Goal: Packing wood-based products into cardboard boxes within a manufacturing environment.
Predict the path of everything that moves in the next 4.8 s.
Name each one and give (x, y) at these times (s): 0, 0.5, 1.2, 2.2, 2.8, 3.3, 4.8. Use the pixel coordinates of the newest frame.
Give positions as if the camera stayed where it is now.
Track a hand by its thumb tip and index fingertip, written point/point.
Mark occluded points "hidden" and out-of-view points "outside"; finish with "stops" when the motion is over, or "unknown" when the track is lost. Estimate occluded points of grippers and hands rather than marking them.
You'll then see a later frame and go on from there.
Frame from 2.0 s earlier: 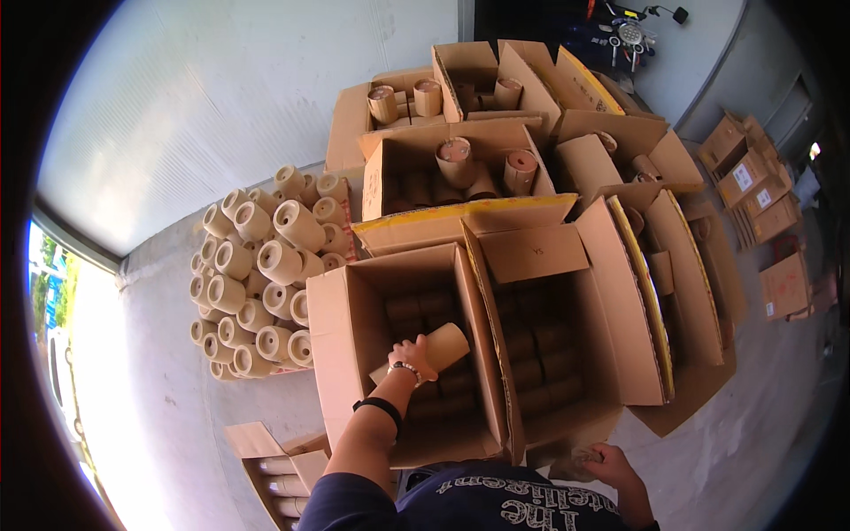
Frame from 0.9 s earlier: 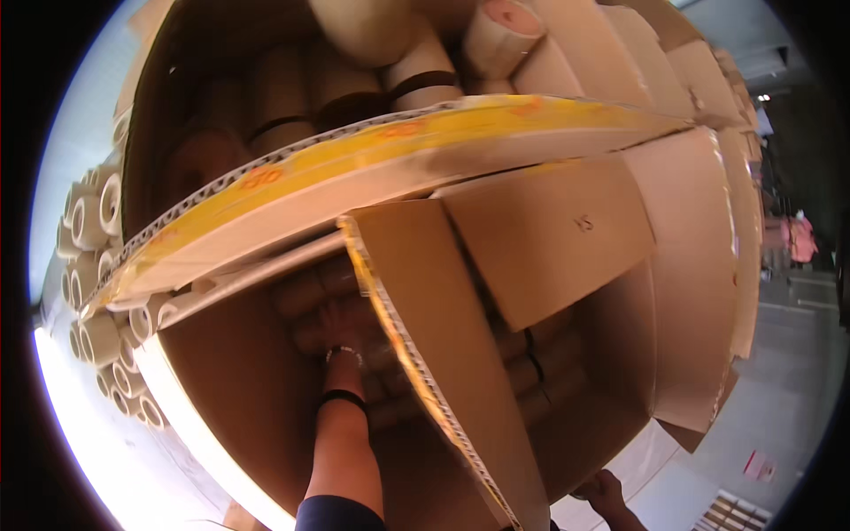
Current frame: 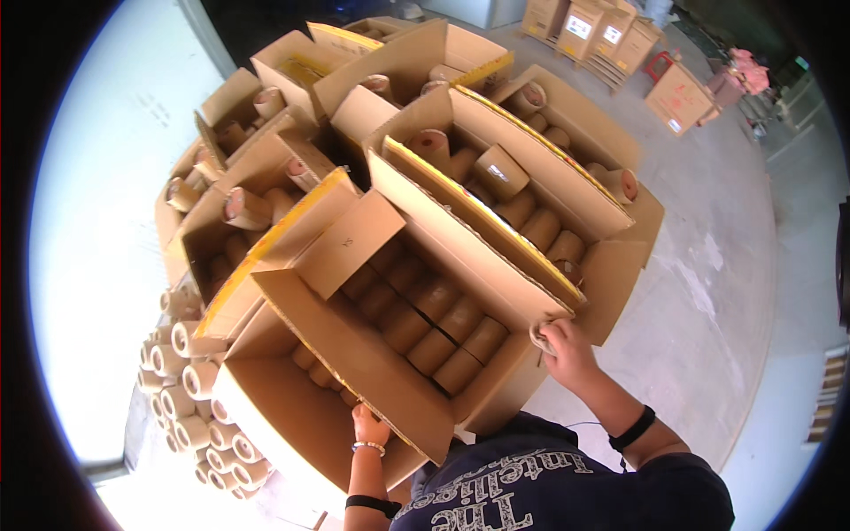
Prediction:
cardboard-wrapped cylinder: (420, 313) (420, 313) (420, 313) (443, 312) (421, 292) (410, 290) (403, 502)
crumpled beige rag: (541, 339) (511, 343) (529, 341) stops
left hand: (389, 414)/(374, 400) (408, 456)/(383, 447) (454, 458)/(414, 454) (469, 467)/(427, 456) (464, 464)/(421, 451) (452, 462)/(413, 445) (381, 518)/(352, 434)
right hand: (548, 350)/(545, 337) (525, 345)/(524, 338) (405, 309)/(396, 297) (465, 301)/(442, 286) (443, 291)/(420, 268) (427, 309)/(396, 257) (398, 505)/(366, 411)

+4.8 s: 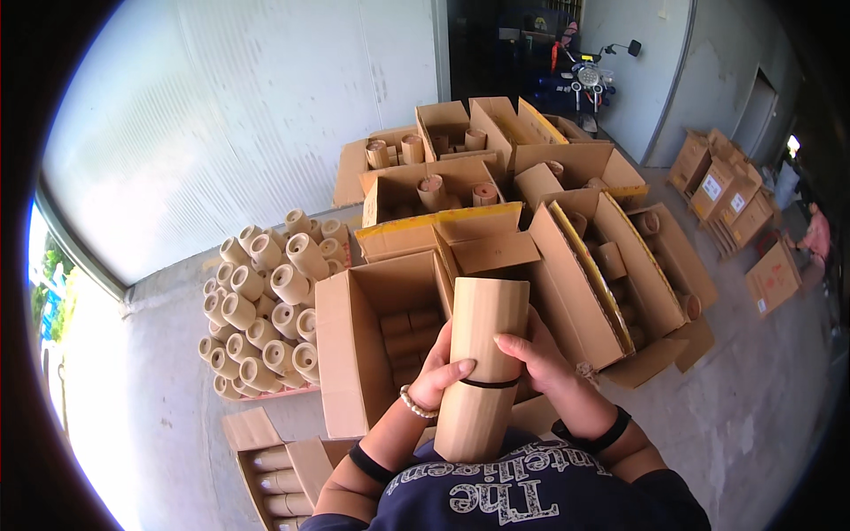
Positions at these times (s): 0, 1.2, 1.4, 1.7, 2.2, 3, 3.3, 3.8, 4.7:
cardboard-wrapped cylinder: (482, 369) (483, 377) (483, 388) (477, 395) (444, 372) (484, 393) (479, 406) (492, 406) (499, 397)
crumpled beige rag: (586, 376) (586, 376) (586, 376) (586, 376) (567, 381) (585, 302) (508, 362) (529, 397) (487, 359)
left hand: (467, 362)/(474, 316) (450, 442)/(486, 351) (434, 453)/(487, 371) (445, 451)/(479, 364) (420, 421)/(459, 357) (453, 449)/(492, 365) (458, 456)/(499, 372) (461, 466)/(508, 376) (463, 447)/(506, 366)
right hand: (501, 340)/(499, 298) (500, 408)/(508, 308) (497, 432)/(511, 324) (530, 430)/(523, 329) (556, 384)/(572, 367) (634, 317)/(634, 282) (536, 414)/(488, 382) (553, 416)/(511, 403) (499, 362)/(482, 341)

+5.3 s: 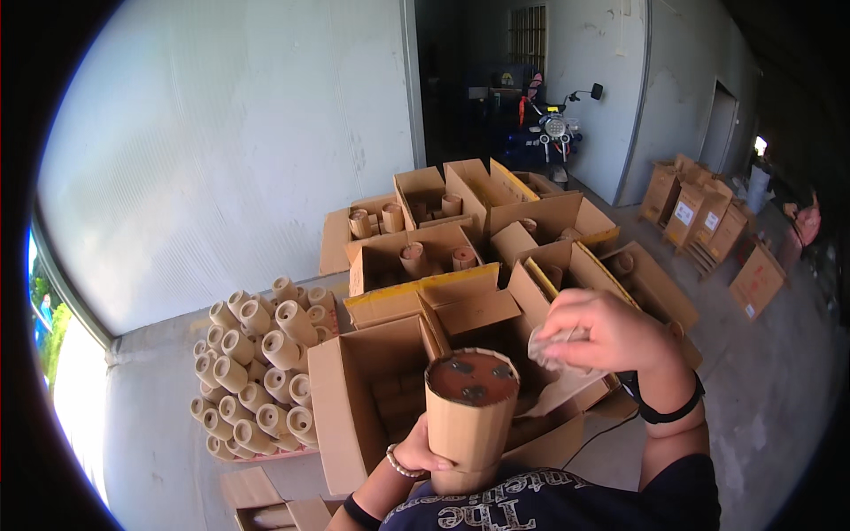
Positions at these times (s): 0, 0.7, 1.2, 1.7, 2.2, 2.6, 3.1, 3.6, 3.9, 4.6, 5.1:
cardboard-wrapped cylinder: (469, 419) (404, 368) (391, 373) (391, 376) (394, 377) (399, 377) (412, 379) (398, 388) (391, 400) (419, 421) (415, 434)
crumpled beige rag: (558, 353) (515, 361) (447, 416) (472, 357) (447, 392) (442, 415) (494, 372) (533, 416) (527, 438) (551, 457) (540, 489)
left hand: (450, 468)/(473, 400) (358, 355)/(393, 337) (344, 363)/(375, 342) (343, 365)/(374, 345) (347, 368)/(376, 349) (353, 367)/(382, 346) (370, 370)/(398, 354) (363, 382)/(390, 373) (376, 389)/(388, 389) (427, 425)/(415, 401) (418, 439)/(420, 417)
right hand: (554, 351)/(546, 340) (510, 374)/(522, 341) (453, 433)/(442, 423) (479, 379)/(468, 367) (462, 418)/(446, 407) (456, 432)/(443, 416) (502, 395)/(496, 384) (543, 425)/(535, 417) (533, 447)/(526, 436) (541, 453)/(539, 441) (530, 475)/(531, 461)

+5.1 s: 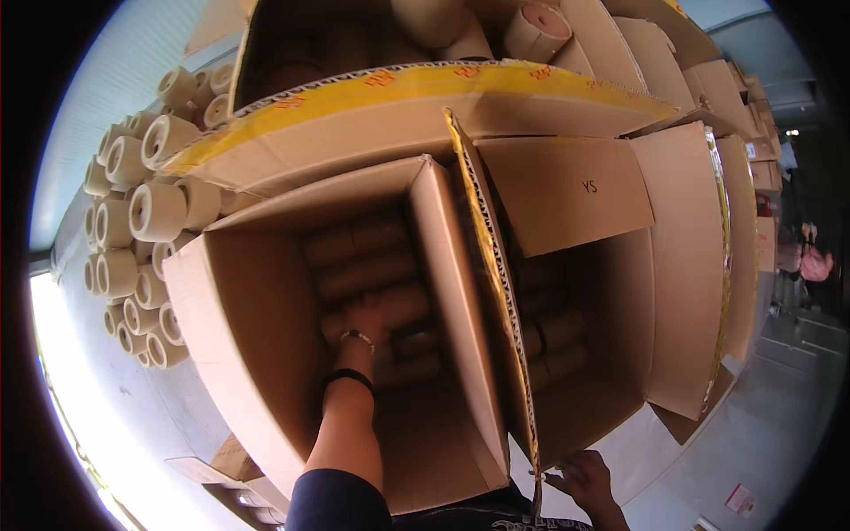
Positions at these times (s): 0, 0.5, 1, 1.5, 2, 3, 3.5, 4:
cardboard-wrapped cylinder: (376, 313) (370, 312) (375, 332) stops
cardboard-wrapped cylinder: (547, 336) (547, 336) (547, 336) (547, 336) (500, 330) (509, 332) (641, 398) outside
crumpled beige rag: (558, 474) (568, 465) (573, 458) (616, 453) (599, 468) (604, 460) (653, 452) (754, 515)
left hand: (384, 333)/(386, 295) (388, 330)/(382, 289) (390, 277)/(345, 231) (595, 339)/(585, 297) (510, 347)/(499, 301) (516, 350)/(502, 306) (640, 422)/(618, 353) outside/(661, 506)
right hand: (561, 478)/(567, 461) (564, 470)/(571, 451) (578, 460)/(584, 442) (611, 458)/(621, 444) (592, 471)/(600, 460) (600, 463)/(606, 452) (649, 454)/(659, 439) unknown

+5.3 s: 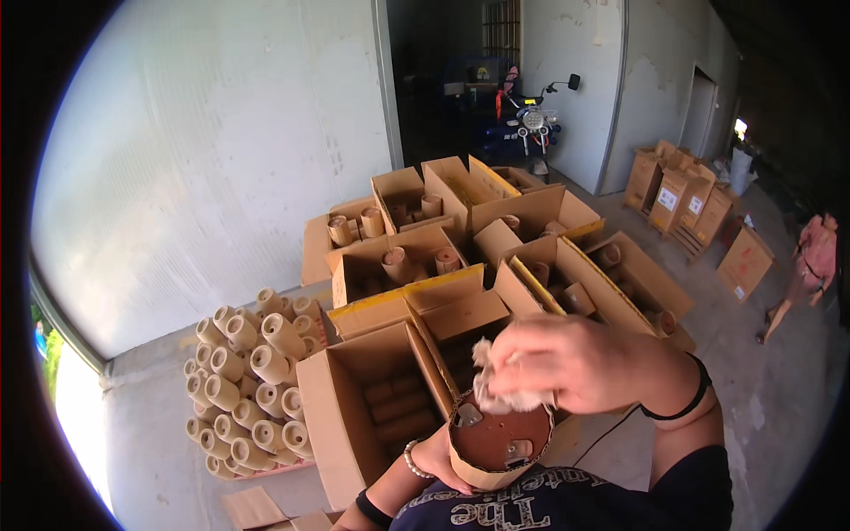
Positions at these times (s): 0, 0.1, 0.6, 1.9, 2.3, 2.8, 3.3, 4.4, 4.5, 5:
cardboard-wrapped cylinder: (498, 445) (494, 458) (497, 426) (503, 426) (498, 422) (500, 411) (465, 404) (401, 364) stops
crumpled beige rag: (505, 382) (491, 442) (517, 371) (507, 386) (520, 376) (536, 356) (585, 353) (482, 399) (476, 388) (464, 394)
left hand: (469, 495)/(508, 428) (467, 500)/(511, 437) (476, 486)/(511, 420) (477, 480)/(516, 411) (475, 478)/(512, 409) (475, 468)/(509, 399) (452, 427)/(473, 386) (356, 357)/(390, 333) (359, 356)/(393, 332) (365, 356)/(396, 335)
right hand: (526, 394)/(515, 395) (520, 438)/(510, 443) (530, 378)/(521, 378) (532, 376)/(511, 375) (543, 372)/(522, 372) (553, 357)/(534, 355) (579, 356)/(579, 337) (488, 412)/(475, 397) (482, 407)/(469, 388) (471, 415)/(458, 398)

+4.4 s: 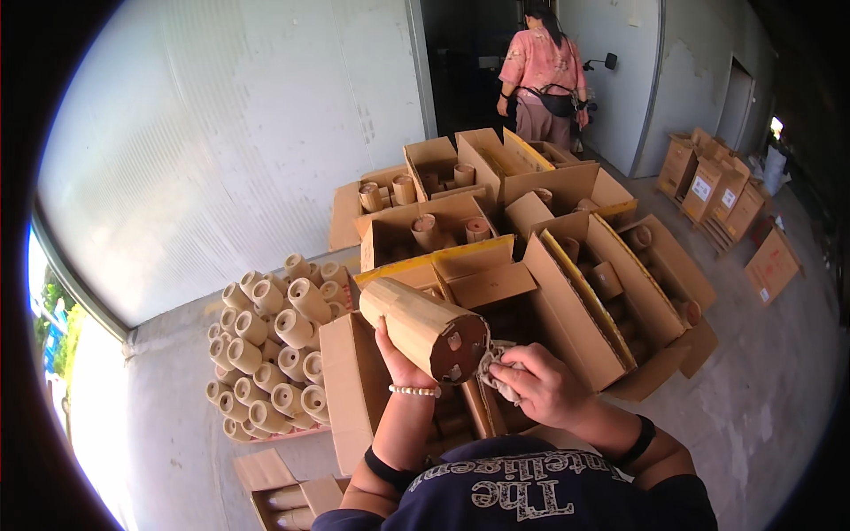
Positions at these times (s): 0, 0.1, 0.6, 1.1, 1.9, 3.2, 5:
cardboard-wrapped cylinder: (422, 329) (424, 329) (429, 332) (434, 336) (418, 340) (465, 372) (430, 433)
crumpled beige rag: (501, 369) (496, 357) (483, 362) (495, 341) (555, 379) (530, 421) (545, 459)
left hand: (377, 320)/(413, 298) (380, 319)/(416, 296) (387, 320)/(419, 300) (395, 321)/(427, 302) (398, 354)/(424, 325) (451, 379)/(471, 354) (440, 439)/(442, 423)
right hand: (506, 383)/(494, 366) (500, 377)/(488, 355) (488, 385)/(476, 365) (503, 360)/(490, 340) (557, 383)/(552, 366) (506, 438)/(503, 406) (540, 459)/(545, 451)

